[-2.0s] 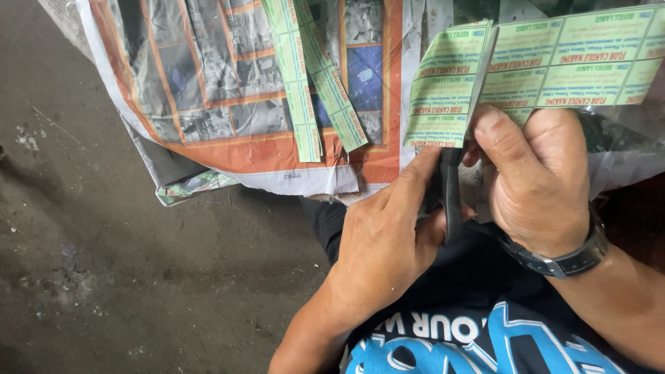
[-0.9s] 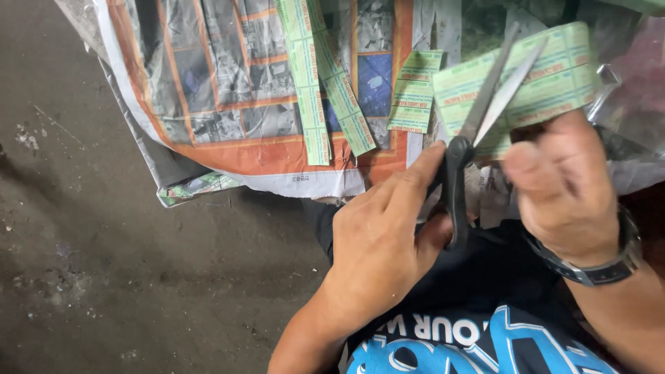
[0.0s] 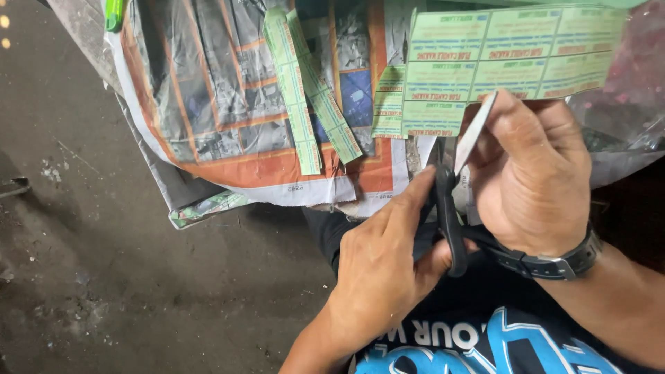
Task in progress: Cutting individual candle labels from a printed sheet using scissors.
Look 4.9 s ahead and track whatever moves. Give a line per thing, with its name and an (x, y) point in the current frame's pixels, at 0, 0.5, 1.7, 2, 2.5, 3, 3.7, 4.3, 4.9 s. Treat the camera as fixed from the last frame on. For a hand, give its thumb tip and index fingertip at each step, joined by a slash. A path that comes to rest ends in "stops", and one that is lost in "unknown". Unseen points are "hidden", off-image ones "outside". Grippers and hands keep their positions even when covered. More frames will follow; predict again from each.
black-handled scissors: (445, 182) (438, 162) (437, 164) (436, 162) (429, 142) (379, 150) (424, 198) (436, 193) (432, 172)
green printed label sheet: (509, 57) (497, 72) (507, 77) (500, 78) (515, 70) (499, 126) (554, 59) (543, 66) (509, 101)
green three-label piece: hidden (425, 91) (421, 103) (415, 103) (406, 96) (387, 107) stops
left hand: (463, 245)/(426, 171) (455, 223)/(420, 156) (447, 215)/(416, 158) (447, 210)/(414, 151) (426, 198)/(416, 146) (410, 173)/(356, 109) (449, 258)/(414, 184) (447, 248)/(420, 180) (444, 223)/(414, 156)
right hand: (496, 102)/(484, 125) (477, 111)/(464, 107) (470, 115)/(459, 106) (462, 116)/(445, 107) (457, 106)/(456, 141) (413, 182)/(400, 162) (547, 75)/(528, 112) (538, 84)/(509, 112) (494, 113)/(478, 133)

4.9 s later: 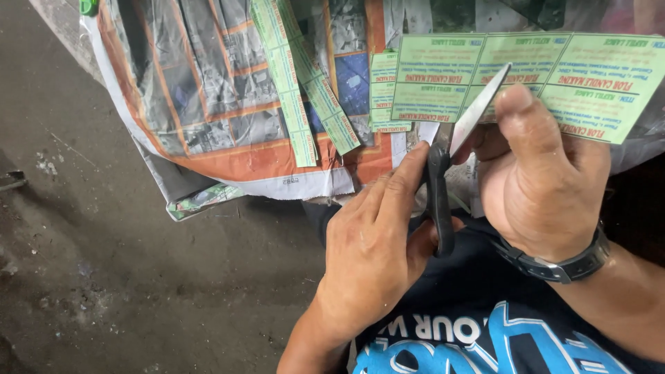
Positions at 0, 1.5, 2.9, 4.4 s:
black-handled scissors: (439, 163) (429, 136) (437, 159) (432, 146)
green printed label sheet: (525, 83) (511, 67) (476, 66) (470, 60)
green two-label piece: (434, 78) (416, 71) (369, 82) (369, 82)
left hand: (451, 217)/(419, 146) (422, 200)/(409, 135) (460, 219)/(418, 153) (446, 204)/(413, 141)
right hand: (508, 98)/(490, 120) (492, 80)/(502, 65) (492, 82)/(491, 57) (485, 75)/(483, 51)

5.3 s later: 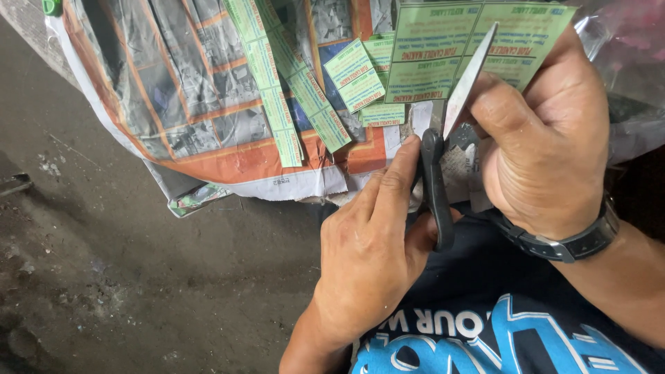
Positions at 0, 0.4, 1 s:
green printed label sheet: (476, 49) (486, 51) (489, 58)
left hand: (440, 210)/(409, 140) (424, 212)/(409, 141) (422, 217)/(406, 141)

